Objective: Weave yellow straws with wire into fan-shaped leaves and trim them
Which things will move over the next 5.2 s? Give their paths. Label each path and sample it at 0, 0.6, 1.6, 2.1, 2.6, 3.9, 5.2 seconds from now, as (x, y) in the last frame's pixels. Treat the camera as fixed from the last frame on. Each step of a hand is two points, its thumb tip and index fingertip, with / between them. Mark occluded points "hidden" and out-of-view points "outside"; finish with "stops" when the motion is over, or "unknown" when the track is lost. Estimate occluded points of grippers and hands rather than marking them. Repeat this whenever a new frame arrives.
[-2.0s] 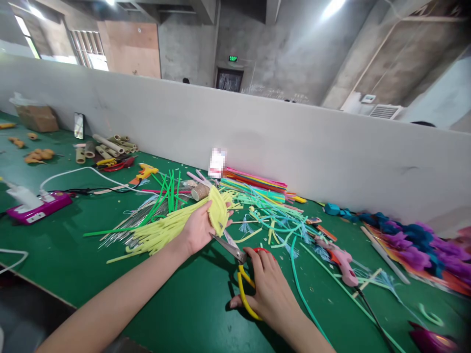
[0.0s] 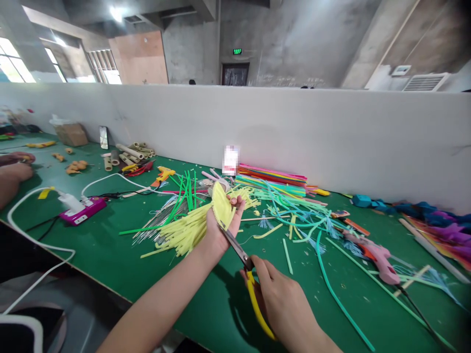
scissors with red and yellow handles: (251, 271) (257, 277) (339, 251) (403, 284) stops
woven yellow leaf on wire stem: (222, 206) (225, 210) (211, 207) (239, 223) (257, 243) (275, 244) (279, 244)
left hand: (225, 200)/(227, 199) (228, 204)/(230, 202) (229, 199)/(224, 201) (256, 221)/(263, 226) (250, 210)/(258, 221) (252, 242)/(247, 246) (262, 244)/(252, 247)
right hand: (248, 274)/(249, 265) (243, 271)/(257, 275) (340, 257)/(345, 260) (295, 238)/(276, 251) (310, 241)/(307, 249) (303, 231)/(300, 242) (303, 230)/(301, 241)

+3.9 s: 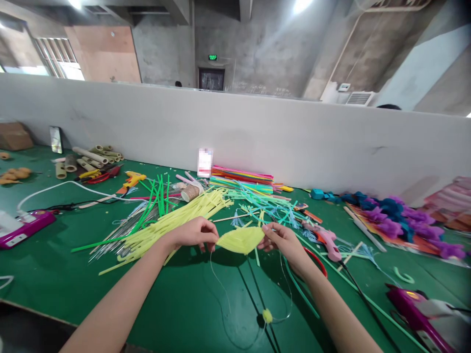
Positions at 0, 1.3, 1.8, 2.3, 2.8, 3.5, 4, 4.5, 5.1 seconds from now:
woven yellow leaf on wire stem: (241, 239) (245, 239) (238, 243) (237, 242) (236, 246) (233, 244) (227, 251) (225, 252) (208, 210)
left hand: (220, 240)/(216, 245) (229, 241)/(221, 245) (228, 234)/(223, 240) (228, 234)/(223, 240) (230, 243)/(227, 243) (234, 256)/(232, 244) (234, 264)/(234, 250) (234, 260)/(235, 252) (211, 207)/(214, 201)
right hand: (264, 224)/(264, 235) (265, 223)/(264, 234) (259, 229)/(258, 241) (259, 235)/(261, 242) (250, 241)/(250, 246) (240, 250)/(244, 242) (237, 250)/(239, 242) (239, 240)/(237, 247) (247, 237)/(243, 230)

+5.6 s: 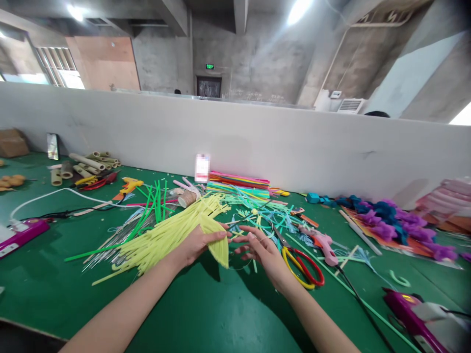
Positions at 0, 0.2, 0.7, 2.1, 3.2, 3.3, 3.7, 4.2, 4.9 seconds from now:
woven yellow leaf on wire stem: (216, 240) (213, 238) (209, 237) (231, 239) (250, 223) (251, 223) (245, 231) (237, 224) (226, 215)
single yellow fuzzy straw: hidden hidden hidden hidden hidden hidden (197, 212) (203, 202) (212, 264)
left hand: (226, 233)/(227, 227) (224, 229)/(223, 226) (221, 226)/(218, 221) (209, 221)/(211, 206) (215, 222)/(220, 217) (209, 221)/(213, 218) (199, 225)/(198, 222) (199, 212)/(200, 210) (217, 221)/(217, 220)
right hand: (250, 234)/(240, 228) (259, 234)/(241, 225) (279, 223)/(247, 222) (259, 231)/(254, 231) (280, 220)/(273, 225) (281, 220)/(274, 224) (276, 221)/(268, 228) (267, 226)/(262, 227) (239, 256)/(228, 236)

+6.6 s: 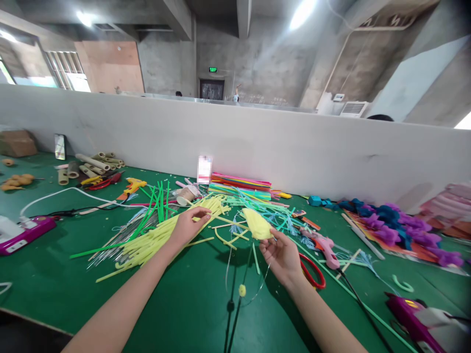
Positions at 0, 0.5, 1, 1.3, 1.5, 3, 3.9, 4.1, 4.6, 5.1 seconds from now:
woven yellow leaf on wire stem: (257, 225) (256, 224) (255, 224) (256, 224) (253, 224) (232, 236) (243, 230) stops
single yellow fuzzy straw: (202, 226) (190, 237) (208, 249) (227, 230) (232, 232) (244, 274) (246, 256) (248, 258) (238, 247) (240, 241)
left hand: (212, 216)/(213, 215) (207, 212)/(207, 210) (209, 211)/(216, 212) (212, 219)/(215, 216) (214, 219)/(216, 220) (222, 239)/(227, 240) (222, 229)/(223, 236) (225, 231)/(223, 244) (230, 241)/(223, 253) (229, 238)/(224, 249)
right hand: (270, 230)/(270, 228) (270, 230)/(271, 229) (269, 231)/(270, 228) (268, 231)/(269, 230) (267, 230)/(269, 231) (241, 272)/(247, 278) (244, 250)/(246, 259) (244, 248)/(245, 247) (242, 246)/(241, 242) (238, 245)/(242, 236)

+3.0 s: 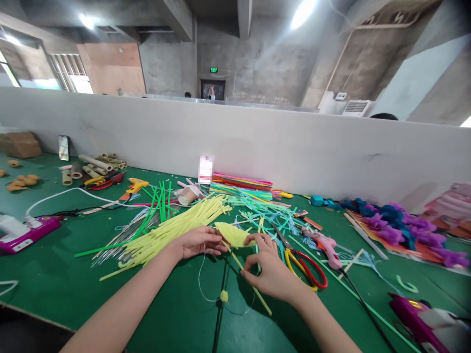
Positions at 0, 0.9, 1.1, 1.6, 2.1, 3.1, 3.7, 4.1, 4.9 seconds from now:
woven yellow leaf on wire stem: (233, 235) (245, 230) (246, 230) (243, 231) (243, 228) (235, 248) (240, 246) (240, 237) (243, 230)
single yellow fuzzy straw: (245, 274) (247, 255) (249, 257) (239, 246) (241, 241) (255, 297) (255, 301) (238, 293) (241, 290)
left hand: (223, 239)/(228, 240) (223, 228)/(224, 236) (226, 231)/(225, 243) (231, 241)/(224, 252) (230, 238)/(225, 249) (210, 238)/(216, 236) (223, 251)/(228, 250) (227, 245)/(230, 243) (227, 236)/(232, 235)
right hand: (242, 272)/(248, 278) (245, 250)/(247, 258) (246, 248)/(246, 247) (243, 246)/(243, 241) (239, 244)/(243, 236) (269, 318)/(260, 311) (253, 242)/(254, 240) (255, 235)/(253, 242) (254, 237)/(246, 238)

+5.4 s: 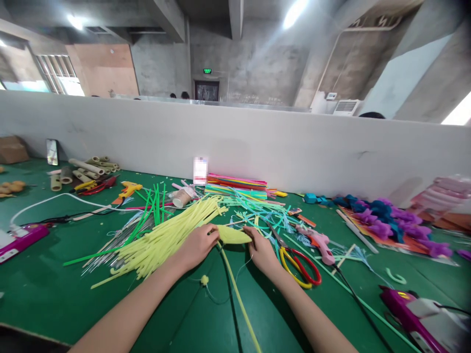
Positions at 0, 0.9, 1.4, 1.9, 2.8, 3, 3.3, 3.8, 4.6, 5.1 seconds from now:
single yellow fuzzy straw: (238, 292) (249, 273) (248, 290) (244, 287) (240, 248) (239, 247) (238, 245) stops
left hand: (218, 238)/(220, 240) (212, 240)/(208, 242) (216, 236)/(214, 242) (210, 230)/(207, 225) (216, 241)/(221, 230) (219, 237)/(223, 223) (213, 233)/(216, 223) (219, 229)/(224, 222) (225, 236)/(228, 238) (237, 230)/(239, 232)
right hand: (249, 240)/(242, 229) (249, 239)/(243, 232) (255, 242)/(256, 245) (268, 315)/(275, 309) (255, 251)/(251, 251) (253, 244)/(249, 243) (253, 238)/(250, 237) (251, 236)/(248, 238) (246, 237)/(244, 237) (247, 235)/(241, 231)

